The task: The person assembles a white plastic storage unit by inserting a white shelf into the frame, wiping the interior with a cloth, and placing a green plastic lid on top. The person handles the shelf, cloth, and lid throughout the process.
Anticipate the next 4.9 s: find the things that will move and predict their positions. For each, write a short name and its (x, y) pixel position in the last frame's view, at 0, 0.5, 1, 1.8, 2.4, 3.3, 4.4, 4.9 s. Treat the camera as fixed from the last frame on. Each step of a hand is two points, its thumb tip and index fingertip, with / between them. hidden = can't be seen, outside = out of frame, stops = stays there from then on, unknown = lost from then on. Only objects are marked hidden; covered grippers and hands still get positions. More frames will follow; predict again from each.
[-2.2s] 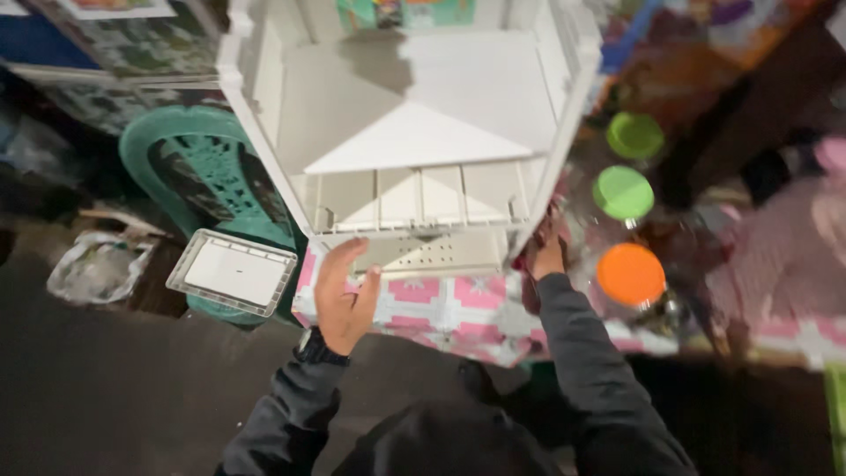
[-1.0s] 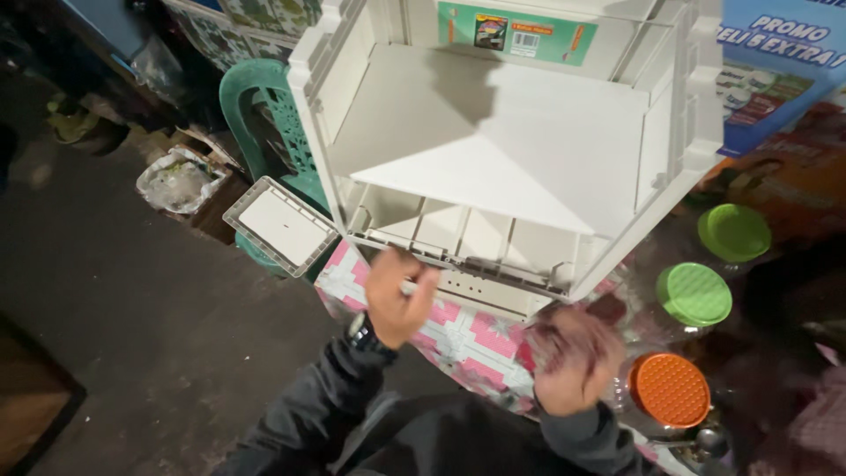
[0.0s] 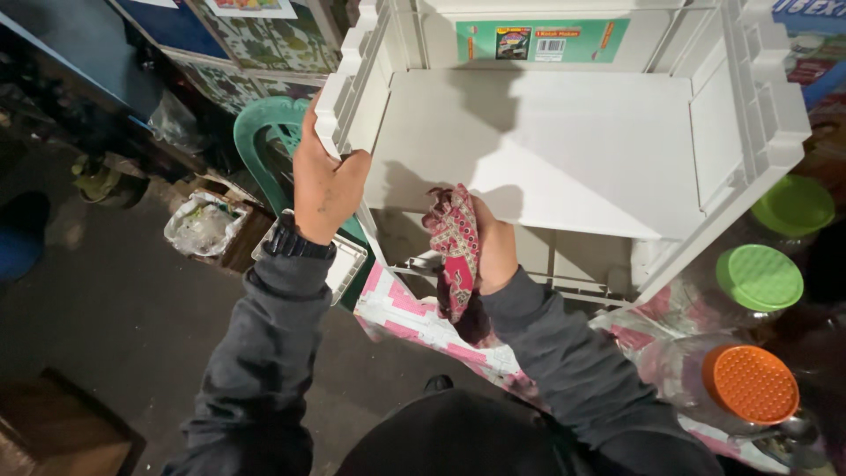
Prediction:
red patterned cloth: (456, 251) (463, 271) (543, 290) (551, 110) (422, 148) (587, 73) (414, 73) (607, 71)
left hand: (355, 150)/(335, 92) (375, 151)/(317, 94) (500, 294)/(520, 275) (490, 191)/(481, 165) (490, 202)/(474, 190) (455, 153)/(460, 123) (364, 78)/(376, 89) (369, 78)/(374, 99)
right hand: (444, 222)/(445, 196) (465, 217)/(448, 220) (567, 245)/(555, 229) (536, 128)/(551, 80) (472, 128)/(447, 122) (563, 131)/(578, 98) (407, 126)/(404, 109) (604, 132)/(603, 125)

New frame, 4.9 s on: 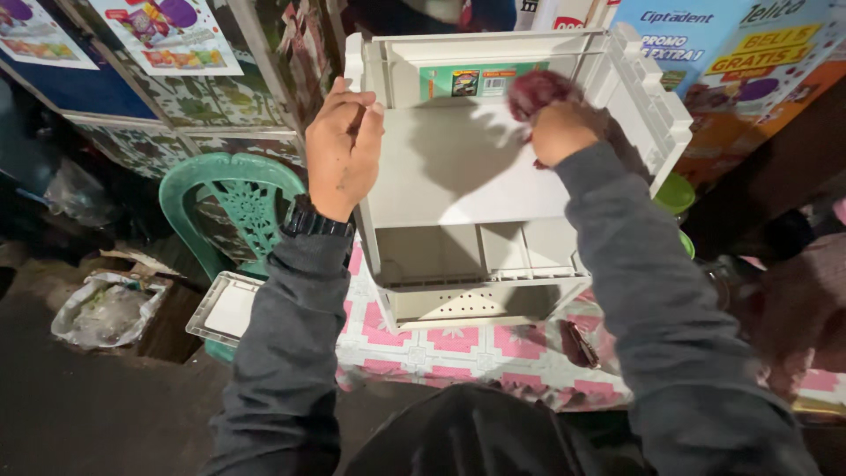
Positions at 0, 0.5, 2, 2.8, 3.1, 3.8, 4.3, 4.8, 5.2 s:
red patterned cloth: (539, 98) (410, 182) (420, 173) (423, 150) (467, 124) (412, 185) (439, 116) (505, 136) (451, 167)
left hand: (373, 109)/(373, 127) (371, 103)/(375, 114) (373, 102)/(375, 111) (375, 108)/(372, 115) (380, 113)/(369, 126) (387, 119)/(369, 130) (390, 120)/(372, 125) (395, 126)/(372, 125) (397, 127)/(375, 127)
right hand: (545, 145)/(542, 140) (441, 223)/(443, 217) (451, 218)/(454, 209) (445, 171)/(414, 164) (474, 181)/(486, 164) (442, 220)/(441, 221) (452, 150)/(450, 137) (524, 169)/(529, 167) (474, 204)/(481, 204)

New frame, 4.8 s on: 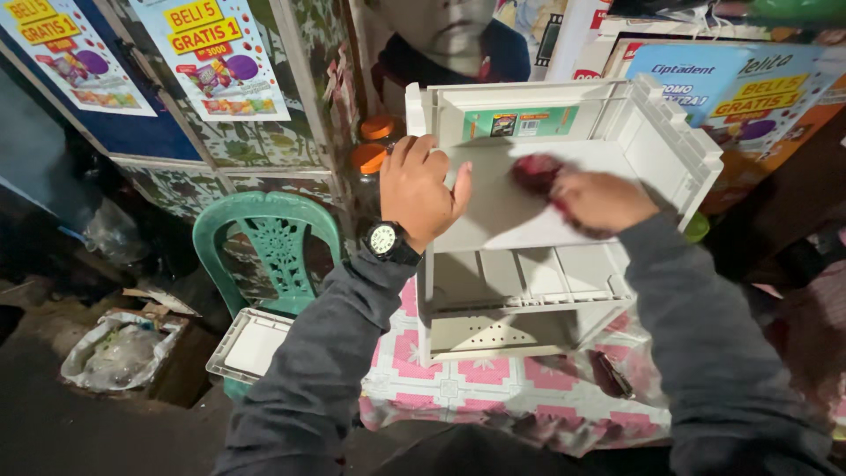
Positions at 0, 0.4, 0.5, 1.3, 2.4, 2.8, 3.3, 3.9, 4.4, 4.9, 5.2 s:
red patterned cloth: (543, 177) (495, 205) (500, 208) (572, 185) (553, 201) (603, 185) (474, 222) (479, 216) (543, 143) (528, 177) (490, 199)
right hand: (563, 207)/(565, 205) (518, 239)/(523, 239) (528, 234)/(527, 234) (571, 241)/(573, 234) (555, 251)/(556, 241) (603, 201)/(605, 201) (488, 240)/(489, 240) (473, 233)/(471, 231) (528, 182)/(525, 171) (540, 188)/(525, 178) (507, 233)/(515, 235)

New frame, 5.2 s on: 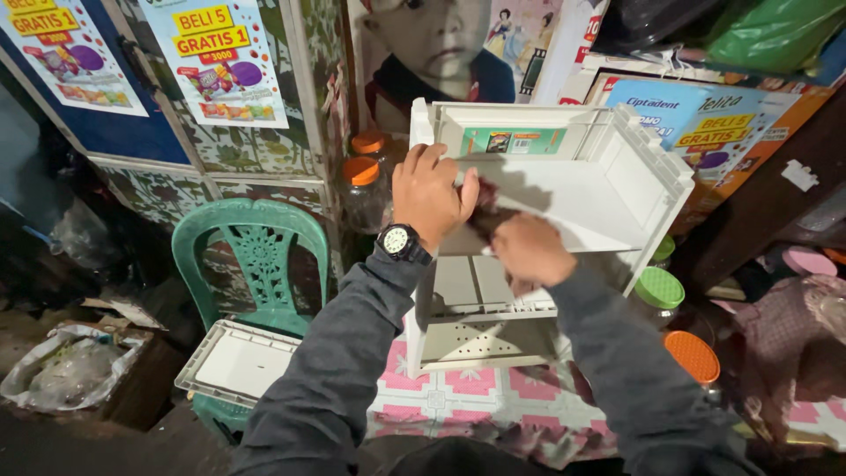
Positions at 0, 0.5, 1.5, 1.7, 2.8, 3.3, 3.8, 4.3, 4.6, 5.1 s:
red patterned cloth: (486, 209) (506, 196) (563, 196) (587, 163) (646, 405) outside outside outside outside outside
left hand: (471, 170)/(453, 171) (472, 171)/(455, 171) (476, 173)/(457, 175) (475, 172)/(458, 175) (590, 331)/(595, 324) outside outside outside outside outside
right hand: (503, 241)/(509, 243) (514, 232)/(522, 235) (580, 218)/(569, 216) (570, 194)/(575, 184) (673, 401)/(662, 381) outside outside outside outside outside

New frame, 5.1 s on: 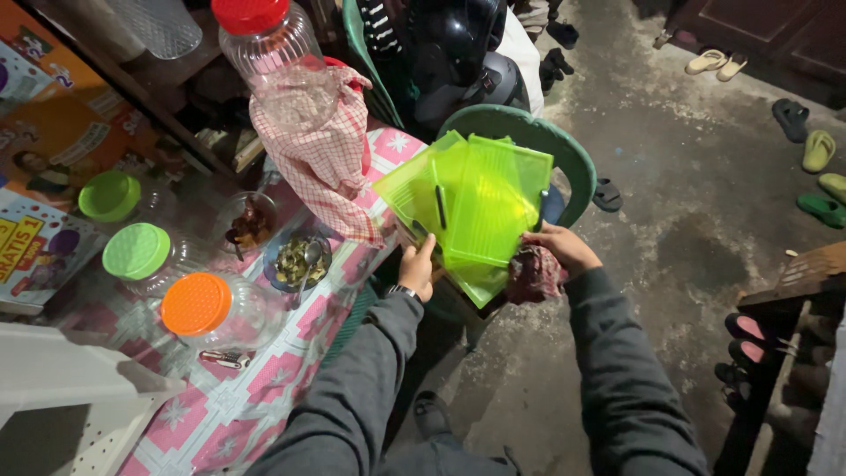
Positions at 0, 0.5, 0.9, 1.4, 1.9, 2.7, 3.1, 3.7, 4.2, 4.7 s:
red patterned cloth: (534, 274) (591, 262) (522, 256) (520, 255) (543, 247) (549, 248) (400, 253) (333, 391) outside outside
large translucent green panel: (447, 216) (436, 221) (351, 304) (358, 318) (375, 319) (373, 324) (412, 322) (361, 391) outside outside
stack of small green panels: (492, 202) (592, 153) (498, 191) (490, 188) (498, 189) (474, 185) stops
left hand: (431, 239)/(432, 241) (387, 257)/(387, 256) (314, 334)/(311, 329) (321, 351)/(316, 347) (339, 350)/(332, 334) (336, 354)/(328, 339) (368, 350)/(365, 336) (329, 403)/(308, 387) outside outside
right hand: (528, 236)/(521, 234) (607, 215)/(599, 210) (518, 218)/(514, 221) (509, 215)/(514, 202) (534, 210)/(545, 216) (542, 202)/(546, 208) (393, 250)/(394, 212) (351, 389)/(313, 371) outside outside

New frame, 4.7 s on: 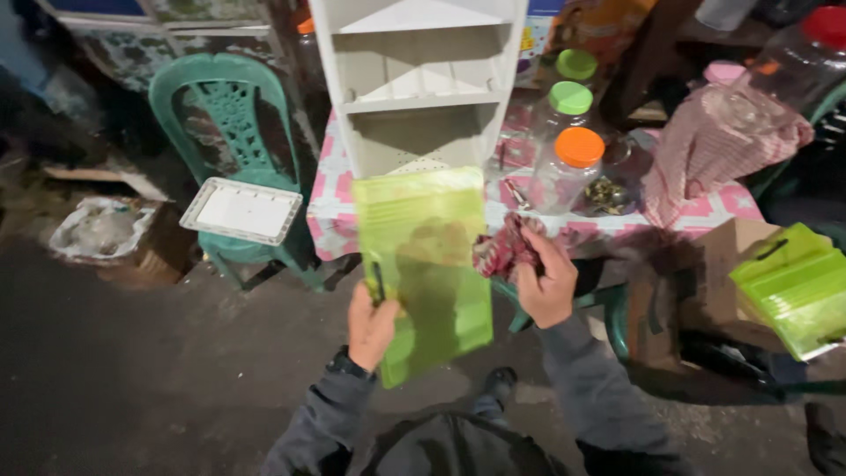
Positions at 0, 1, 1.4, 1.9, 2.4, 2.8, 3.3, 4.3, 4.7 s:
red patterned cloth: (506, 250) (403, 222) (446, 283) (398, 226) (406, 150) (390, 237) (422, 262) (512, 183) (509, 168)
large translucent green panel: (424, 272) (419, 244) (339, 219) (386, 215) (425, 249) (428, 253) (360, 212) (329, 198) (351, 197)
left hand: (392, 302)/(390, 283) (365, 268)/(372, 270) (304, 258)/(306, 254) (371, 255)/(363, 246) (398, 272)/(392, 269) (398, 275)/(392, 263) (352, 255)/(344, 250) (333, 246)/(320, 246) (349, 242)/(340, 242)
right hand: (526, 259)/(528, 229) (422, 246)/(417, 242) (457, 241)/(455, 242) (416, 251)/(395, 232) (421, 176)/(411, 152) (414, 257)/(399, 233) (448, 298)/(433, 291) (517, 189)/(517, 158) (516, 158)/(516, 147)

